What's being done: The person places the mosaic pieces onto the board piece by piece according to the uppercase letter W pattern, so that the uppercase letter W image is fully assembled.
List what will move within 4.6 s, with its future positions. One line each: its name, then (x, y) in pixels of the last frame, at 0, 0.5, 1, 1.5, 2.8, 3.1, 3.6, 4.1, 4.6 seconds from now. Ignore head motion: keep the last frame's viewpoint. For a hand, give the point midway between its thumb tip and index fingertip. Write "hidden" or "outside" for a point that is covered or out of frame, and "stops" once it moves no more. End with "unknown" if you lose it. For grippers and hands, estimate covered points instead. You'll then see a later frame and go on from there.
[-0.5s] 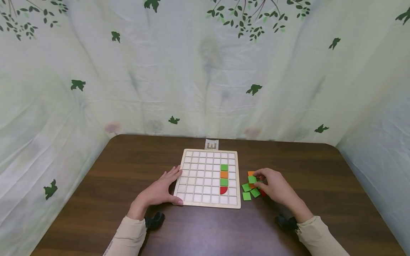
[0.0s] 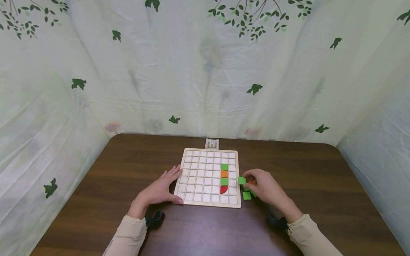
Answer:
green square tile: (242, 181) (232, 183) (224, 185) (220, 187) (216, 189) stops
right hand: (237, 182) (227, 185) (219, 187) (215, 189) (211, 190) (211, 189) (223, 184) (238, 176) (249, 170)

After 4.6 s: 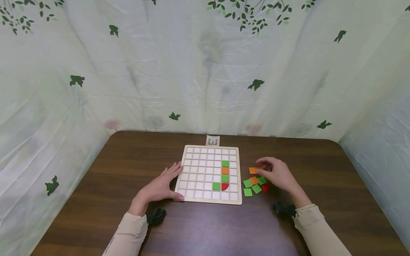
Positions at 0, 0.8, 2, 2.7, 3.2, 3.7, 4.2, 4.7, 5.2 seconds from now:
orange square tile: (259, 169) (259, 169) (260, 170) (256, 168) (250, 170) (242, 173) (233, 177) (224, 181) (217, 184)
right hand: (250, 167) (256, 165) (255, 170) (251, 168) (244, 171) (237, 174) (227, 178) (218, 182) (212, 185)

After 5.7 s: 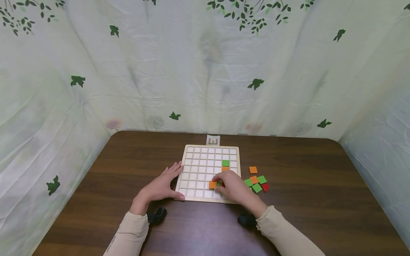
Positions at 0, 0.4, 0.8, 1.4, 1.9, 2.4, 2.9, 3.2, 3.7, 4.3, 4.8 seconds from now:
right hand: (208, 186) (206, 186) (203, 186) (203, 185) (205, 184) (218, 179) (238, 175) (247, 175) (256, 174) (256, 177) (256, 177)

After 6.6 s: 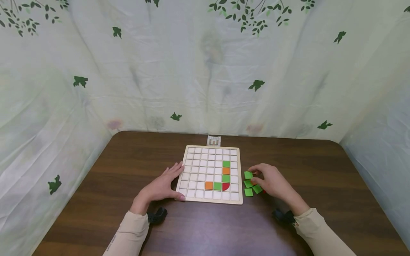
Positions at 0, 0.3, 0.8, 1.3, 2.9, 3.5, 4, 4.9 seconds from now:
green square tile: (249, 175) (240, 175) (228, 176) (220, 177) (209, 177) stops
right hand: (244, 176) (235, 175) (223, 176) (214, 178) (203, 177) (204, 177) (208, 174) (237, 166)

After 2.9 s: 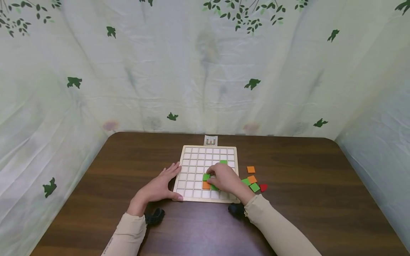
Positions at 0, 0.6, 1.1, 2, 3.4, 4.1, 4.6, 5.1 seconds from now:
orange square tile: (251, 169) (251, 169) (251, 169) hidden (251, 169) (251, 168) (248, 166) (242, 166)
right hand: (200, 177) (201, 176) (205, 174) (234, 165) (246, 169) (246, 168) (243, 166) (237, 167)

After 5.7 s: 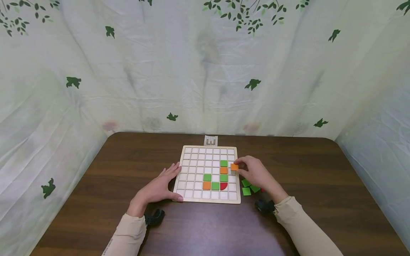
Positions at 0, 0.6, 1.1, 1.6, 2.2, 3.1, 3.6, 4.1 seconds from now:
orange square tile: (234, 167) (225, 168) (218, 168) (215, 168) (210, 169) stops
right hand: (229, 168) (219, 168) (212, 169) (209, 169) (205, 169) (202, 169) (207, 167) (219, 165)

